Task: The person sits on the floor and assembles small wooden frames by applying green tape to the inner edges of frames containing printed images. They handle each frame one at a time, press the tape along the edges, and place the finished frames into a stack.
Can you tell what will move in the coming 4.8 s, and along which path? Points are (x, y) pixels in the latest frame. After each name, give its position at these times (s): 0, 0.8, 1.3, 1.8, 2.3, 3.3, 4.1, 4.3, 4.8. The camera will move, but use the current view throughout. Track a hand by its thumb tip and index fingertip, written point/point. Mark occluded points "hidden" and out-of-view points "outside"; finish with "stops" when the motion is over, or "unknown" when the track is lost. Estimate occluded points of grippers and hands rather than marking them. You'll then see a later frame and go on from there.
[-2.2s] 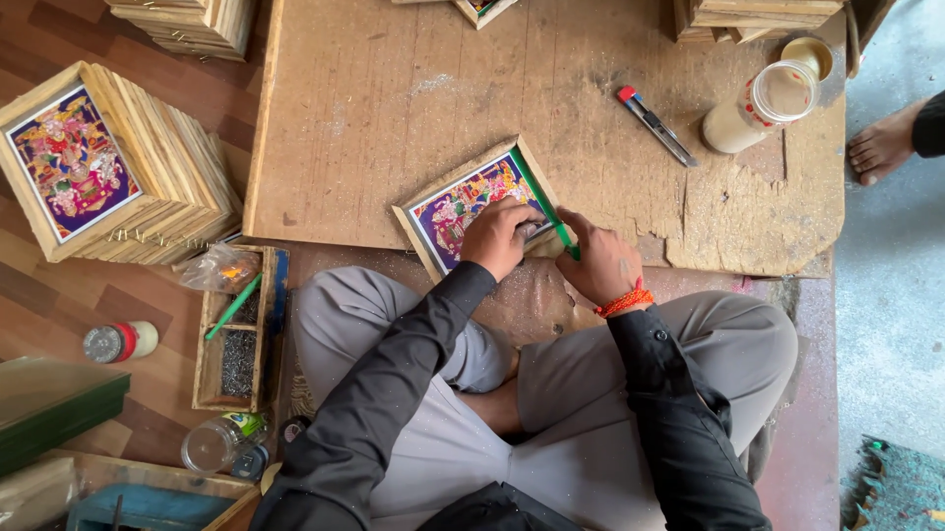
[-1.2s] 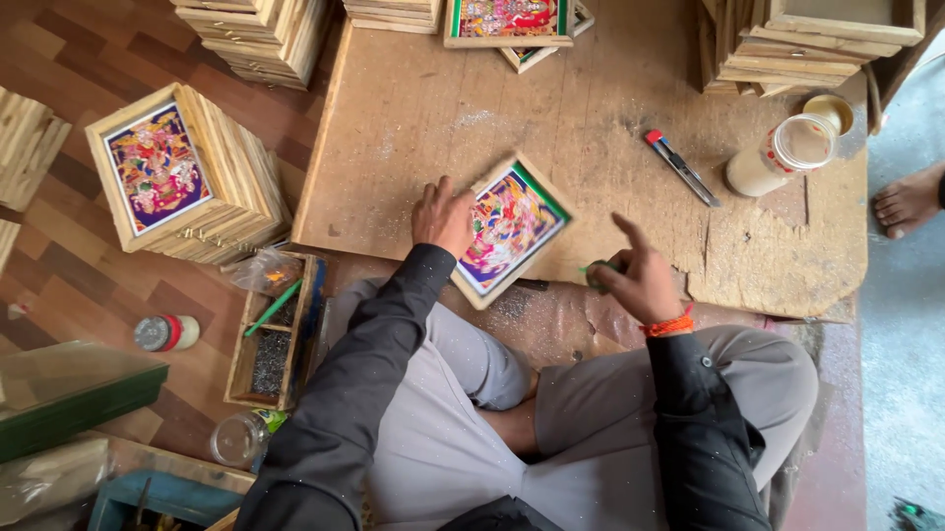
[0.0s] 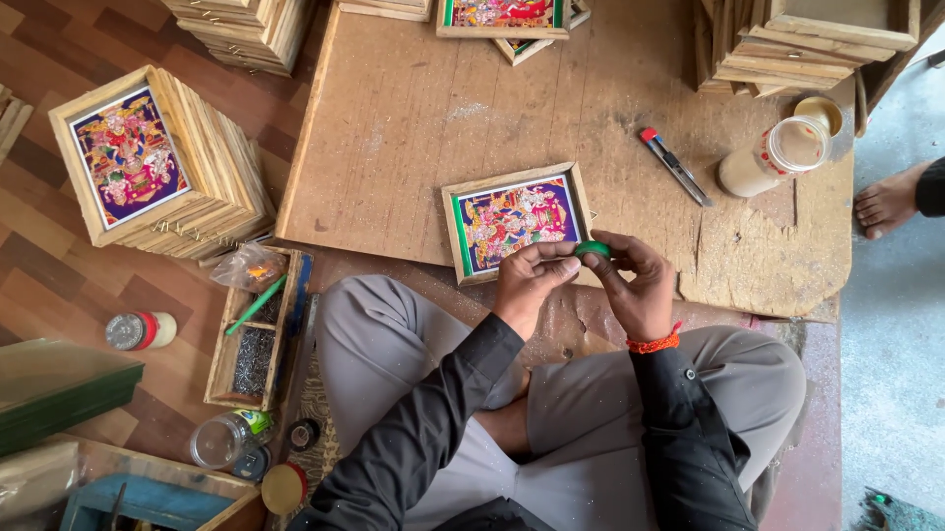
green tape roll: (591, 251) (589, 261) (592, 258) (584, 267) (589, 261) (591, 259) (591, 279) stops
left hand: (572, 264)/(572, 248) (560, 256)/(555, 245) (563, 256)/(569, 247) (561, 259)/(558, 261) (564, 258)/(570, 253) (581, 261)/(580, 250) (563, 179)/(560, 178) (557, 185)/(558, 175) (552, 181)/(560, 174)
right hand: (586, 257)/(594, 233) (585, 261)/(594, 253) (590, 260)/(599, 252) (580, 269)/(591, 261) (585, 263)/(596, 256) (589, 261)/(604, 256) (589, 278)/(585, 254) (592, 280)/(585, 253) (585, 272)/(585, 249)

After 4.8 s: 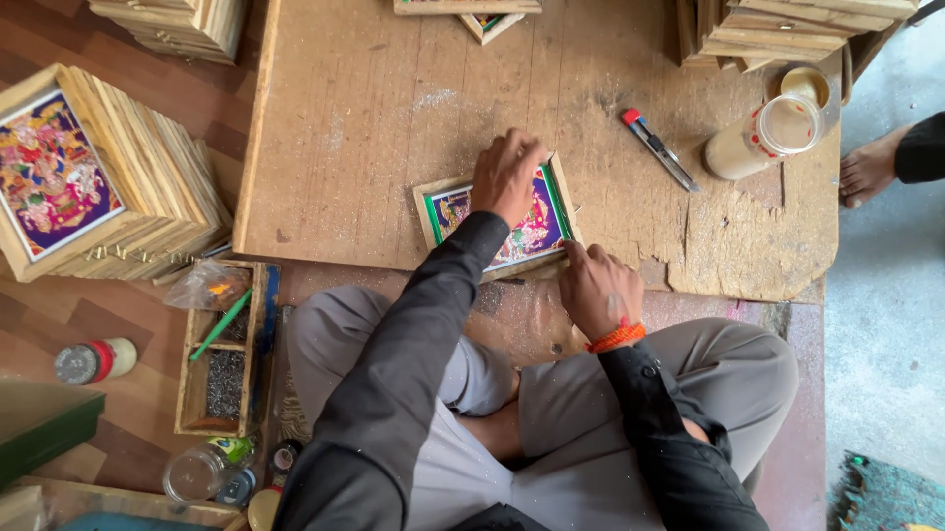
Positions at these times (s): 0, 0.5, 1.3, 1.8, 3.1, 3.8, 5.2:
wooden frame with deity print: (496, 218) (499, 219) (494, 227) (493, 224) (490, 26) outside outside
wooden frame with deity print: (47, 173) (47, 173) (47, 173) (47, 173) (47, 173) (76, 164) (484, 220)
green tape roll: (574, 271) (572, 270) (575, 260) (579, 260) (610, 240) (589, 242) (573, 240)
left hand: (531, 168)/(539, 160) (522, 202)/(544, 201) (458, 235)/(455, 228) (526, 236)/(536, 232) (478, 117)/(493, 77) (190, 193)/(147, 182) (546, 267)/(542, 235)
right hand: (571, 266)/(569, 241) (563, 274)/(575, 230) (562, 268)/(571, 219) (573, 270)/(572, 220) (602, 237)/(634, 188) (579, 240)/(607, 187) (568, 243)/(623, 188)

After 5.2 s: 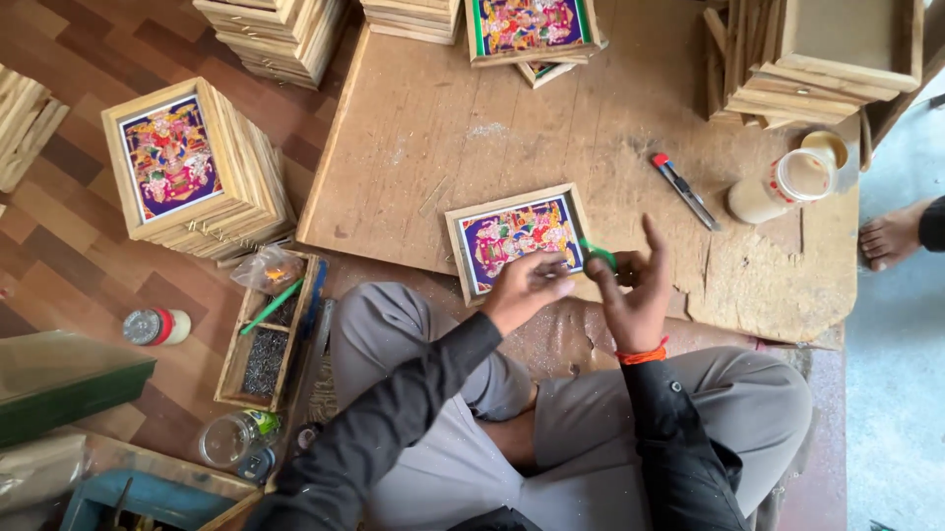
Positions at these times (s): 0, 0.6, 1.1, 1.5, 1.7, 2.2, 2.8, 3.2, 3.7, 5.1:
green tape roll: (600, 261) (616, 259) (609, 277) hidden hidden hidden (597, 288) (596, 286) stops
left hand: (572, 286)/(570, 257) (585, 218)/(586, 241) (578, 214)/(572, 216) (559, 202)/(558, 203) (561, 202)/(559, 204) (562, 197)/(555, 183) (588, 265)/(573, 181) (557, 235)/(550, 210) (434, 195)/(433, 192) (477, 226)/(472, 208)
right hand: (595, 264)/(649, 218) (609, 264)/(630, 243) (598, 275)/(605, 270) (595, 292)/(589, 274) (595, 295)/(587, 268) (592, 293)/(587, 271) (590, 295)/(595, 255) (590, 292)/(596, 247) (590, 291)/(594, 247) (595, 282)/(616, 237)

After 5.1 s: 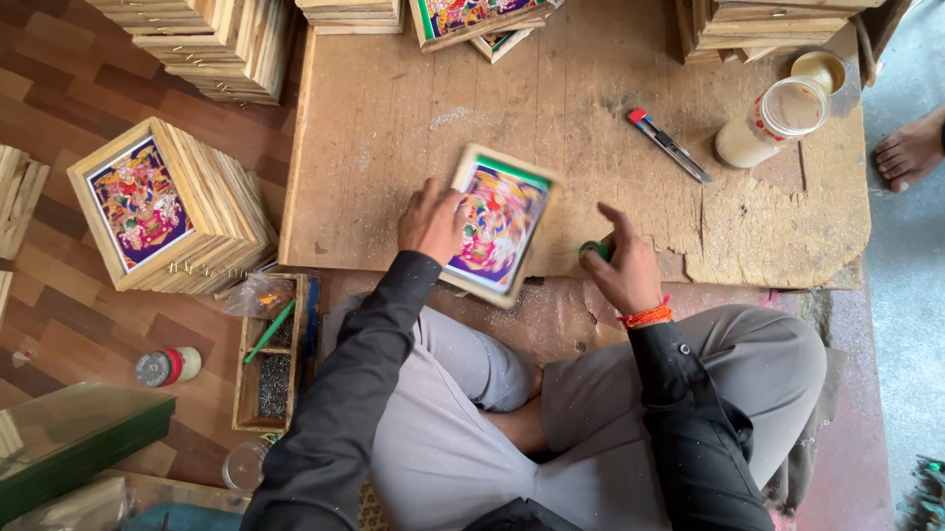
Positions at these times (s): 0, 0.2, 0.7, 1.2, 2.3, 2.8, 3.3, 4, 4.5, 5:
wooden frame with deity print: (495, 226) (473, 207) (500, 242) stops
green tape roll: (595, 254) (603, 239) (581, 247) (599, 257) (578, 314) (573, 318) (584, 314) (585, 317) (586, 315) (594, 321)
smartphone: hidden hidden hidden hidden hidden hidden (404, 479) (459, 512) (461, 520) outside
left hand: (461, 216)/(454, 198) (460, 254)/(451, 235) (572, 274)/(575, 264) (565, 218)/(563, 222) (561, 311)/(559, 314) (564, 316)/(560, 317) (573, 308)/(570, 306) (575, 313)/(570, 312) (577, 312)/(571, 310) (588, 315)/(581, 310)
right hand: (589, 255)/(604, 204) (600, 240)/(628, 189) (577, 253)/(582, 226) (591, 257)/(600, 249) unknown

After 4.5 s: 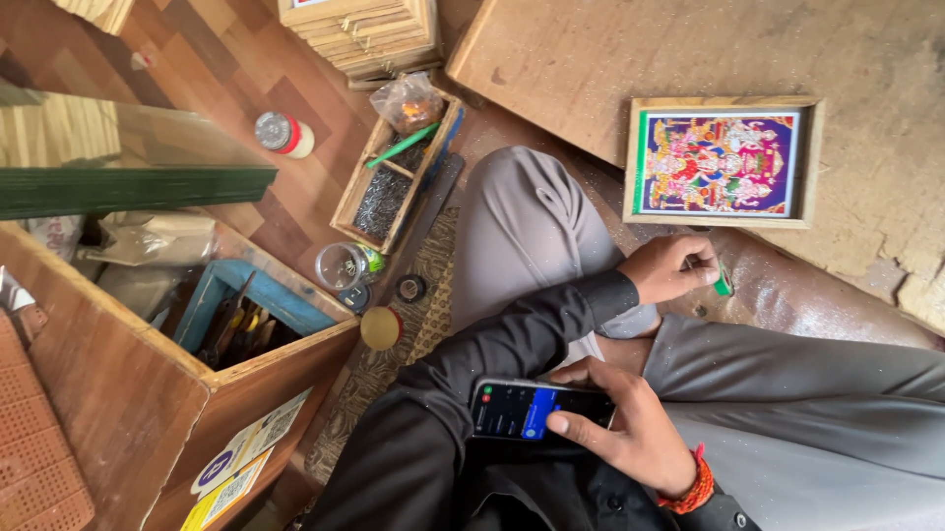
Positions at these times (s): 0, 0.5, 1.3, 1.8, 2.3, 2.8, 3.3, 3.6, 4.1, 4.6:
green tape roll: (722, 283) (723, 293) (723, 296) (687, 294) (671, 280) (723, 285) (725, 290) (727, 290) (728, 291) (720, 295)
smartphone: (543, 412) (508, 415) (497, 418) (521, 396) (542, 375) (561, 356) (538, 358) (536, 362) (508, 395) hidden
left hand: (715, 275)/(707, 271) (721, 283)/(714, 276) (720, 286)/(714, 279) (678, 282)/(668, 283) (664, 269)/(662, 269) (713, 271)/(708, 272) (720, 278)/(712, 280) (719, 279)/(714, 280) (721, 281)/(716, 279) (715, 283)/(707, 280)
right hand: (552, 421)/(551, 383) (490, 440)/(526, 389) (475, 434)/(524, 395) (579, 396)/(557, 382) (631, 341)/(602, 339) (627, 389)/(608, 354) (587, 428)/(579, 348) (582, 429)/(582, 351) (578, 441)/(549, 376) (814, 511)/(867, 496)

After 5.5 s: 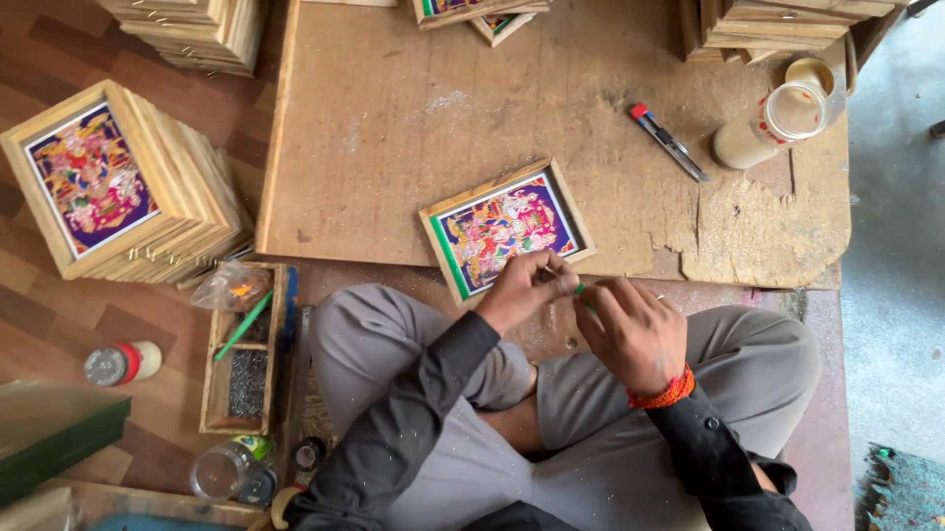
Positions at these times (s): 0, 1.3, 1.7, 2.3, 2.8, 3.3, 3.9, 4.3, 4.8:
green tape roll: (585, 292) (593, 261) (588, 267) (599, 280) (590, 272) (582, 264) (579, 257) (577, 270) (578, 266)
left hand: (576, 281)/(572, 281) (552, 229)/(551, 233) (555, 231)/(552, 234) (539, 173)/(527, 173) (540, 178)/(537, 176) (541, 177)/(535, 179) (524, 178)/(534, 173) (529, 231)/(551, 220) (523, 223)/(548, 230)
right hand: (579, 303)/(586, 294) (569, 277)/(593, 242) (587, 266)/(602, 233) (591, 278)/(596, 273) (586, 280)/(577, 248) (586, 276)/(577, 249) (583, 274)/(581, 230) (567, 284)/(579, 229) (571, 281)/(578, 228)

